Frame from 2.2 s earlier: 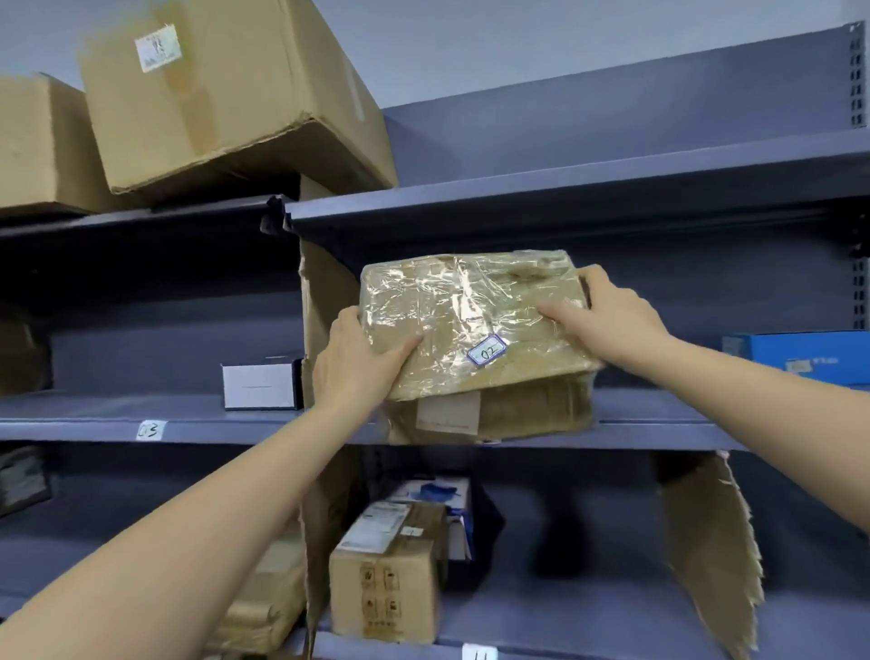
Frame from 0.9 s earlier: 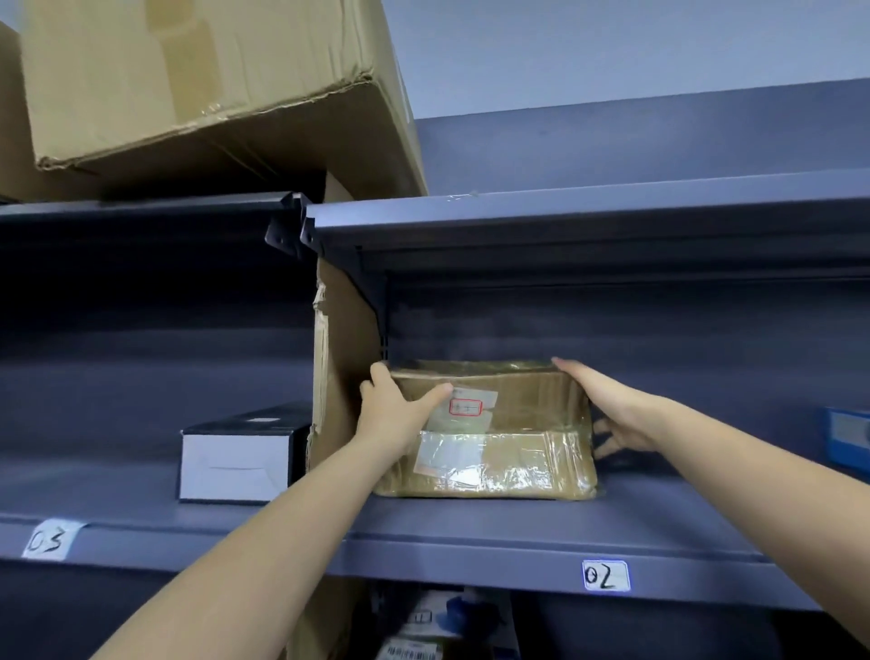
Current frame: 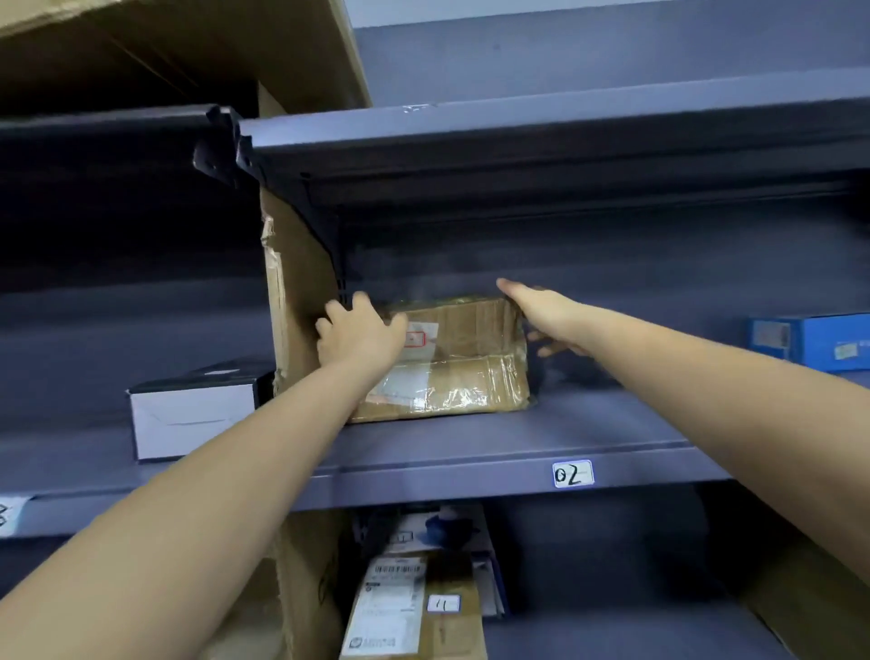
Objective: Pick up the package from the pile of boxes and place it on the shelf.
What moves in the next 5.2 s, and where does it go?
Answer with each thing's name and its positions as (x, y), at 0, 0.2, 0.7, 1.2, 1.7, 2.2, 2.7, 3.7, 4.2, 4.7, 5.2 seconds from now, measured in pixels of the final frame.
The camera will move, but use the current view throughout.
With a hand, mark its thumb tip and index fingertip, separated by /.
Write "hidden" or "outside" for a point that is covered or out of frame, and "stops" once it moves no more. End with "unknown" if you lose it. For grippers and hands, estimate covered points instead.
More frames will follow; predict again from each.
tape-wrapped crumpled brown parcel: (442, 359) (439, 359) (475, 359) stops
left hand: (397, 312)/(361, 298) (425, 307)/(395, 292) (640, 329)/(604, 288) outside unknown
right hand: (498, 277)/(513, 297) (506, 291)/(531, 279) (757, 347)/(744, 279) outside unknown

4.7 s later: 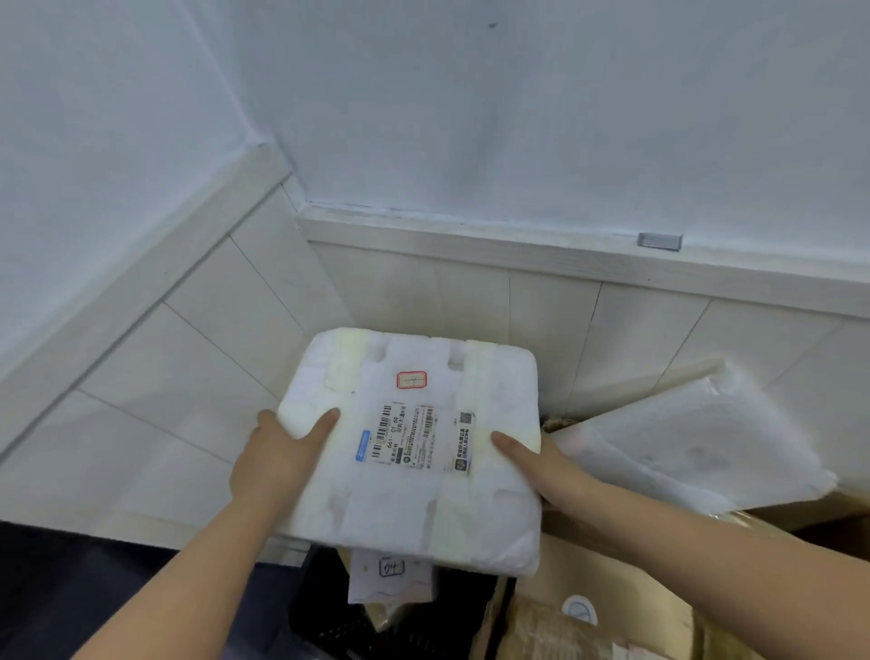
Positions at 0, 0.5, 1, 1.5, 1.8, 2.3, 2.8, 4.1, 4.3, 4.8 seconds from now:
white foam box: (415, 446) (433, 424) hidden hidden hidden hidden hidden hidden hidden hidden
left hand: (334, 409)/(285, 428) (219, 393)/(113, 432) unknown
right hand: (483, 427)/(493, 421) (595, 335)/(587, 340) unknown

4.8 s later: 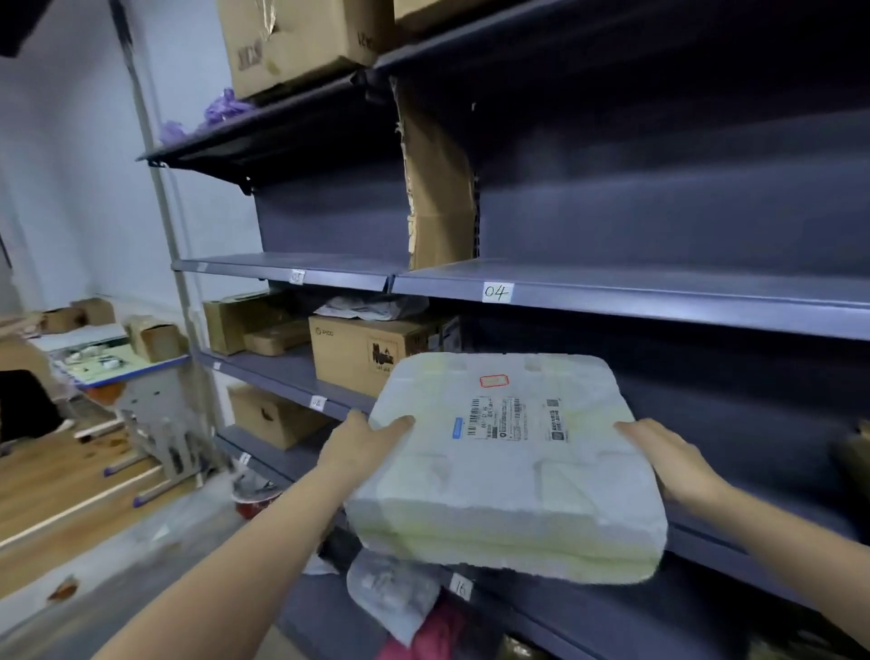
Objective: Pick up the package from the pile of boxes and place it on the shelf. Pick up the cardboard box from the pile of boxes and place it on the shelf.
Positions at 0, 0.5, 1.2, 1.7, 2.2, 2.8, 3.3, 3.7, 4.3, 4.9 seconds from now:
white foam box: (506, 456) (521, 414) (543, 408) (531, 406) (505, 381) stops
left hand: (408, 411)/(367, 420) (439, 356)/(428, 363) (454, 380)/(449, 353) (478, 370)/(481, 345) (653, 436)/(687, 404) unknown
right hand: (614, 425)/(613, 444) (568, 375)/(559, 395) (555, 371)/(578, 365) (563, 375)/(582, 372) (668, 435)/(704, 400) unknown

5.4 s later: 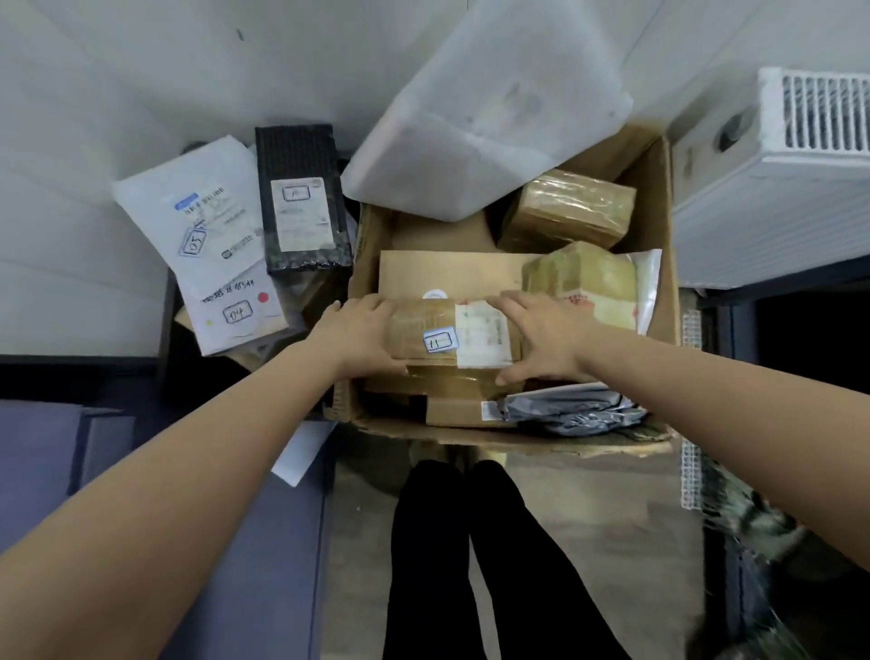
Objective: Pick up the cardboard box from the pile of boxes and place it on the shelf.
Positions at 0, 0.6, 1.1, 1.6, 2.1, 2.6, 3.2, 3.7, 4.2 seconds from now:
taped cardboard box labeled 11: (449, 343) (445, 345) (451, 312) (424, 233) hidden hidden hidden hidden hidden
left hand: (411, 367)/(400, 294) (400, 374)/(405, 289) (387, 377)/(371, 239) (234, 421)/(76, 0) unknown
right hand: (497, 382)/(487, 292) (501, 381)/(478, 288) (532, 364)/(503, 220) (578, 271)/outside unknown

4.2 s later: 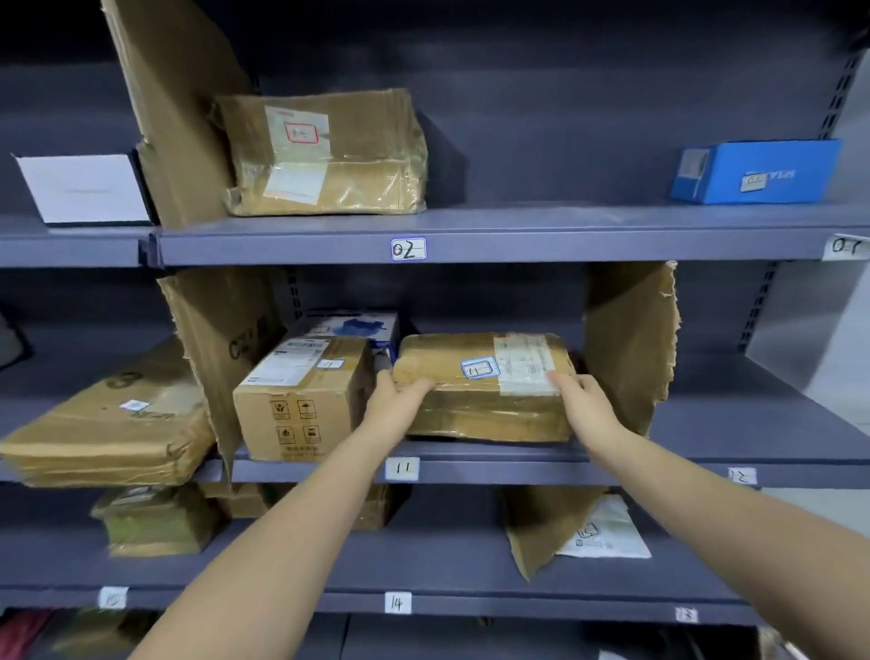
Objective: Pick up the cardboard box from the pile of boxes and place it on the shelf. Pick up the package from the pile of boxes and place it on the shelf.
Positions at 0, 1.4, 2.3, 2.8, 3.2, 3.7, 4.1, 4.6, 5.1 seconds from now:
taped cardboard box labeled 11: (485, 384) (467, 350) stops
left hand: (430, 380)/(409, 381) (441, 343)/(421, 324) (685, 552)/(691, 510) outside outside outside outside outside outside
right hand: (549, 367)/(557, 376) (515, 327)/(520, 320) (736, 623)/(745, 557) outside outside outside outside outside outside

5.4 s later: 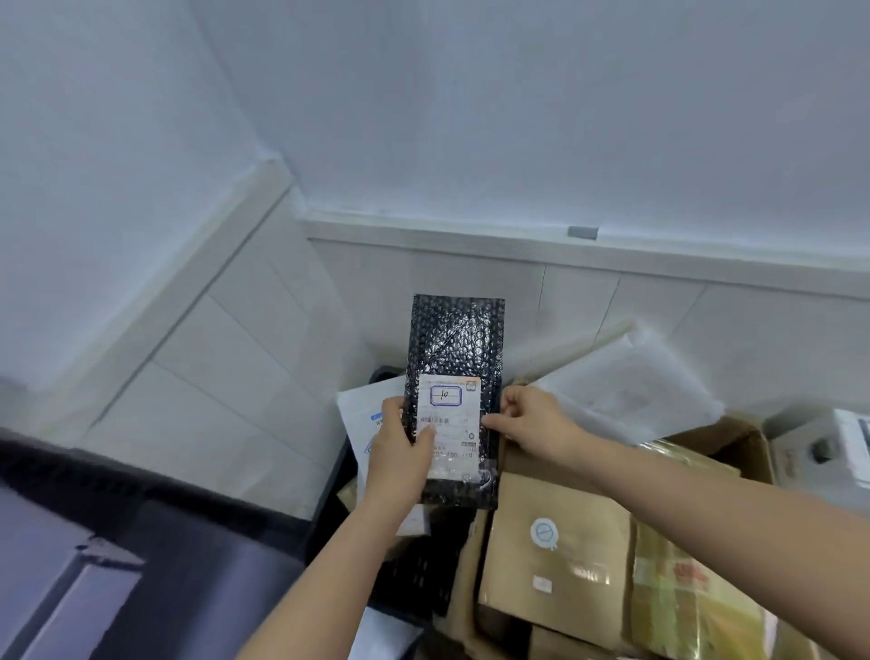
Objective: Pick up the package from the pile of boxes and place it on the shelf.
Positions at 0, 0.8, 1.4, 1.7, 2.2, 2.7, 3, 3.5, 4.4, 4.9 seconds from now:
black bubble mailer: (454, 401) outside hidden hidden hidden hidden hidden hidden hidden hidden
left hand: (427, 424)/(414, 400) outside unknown
right hand: (483, 419)/(505, 422) outside outside unknown

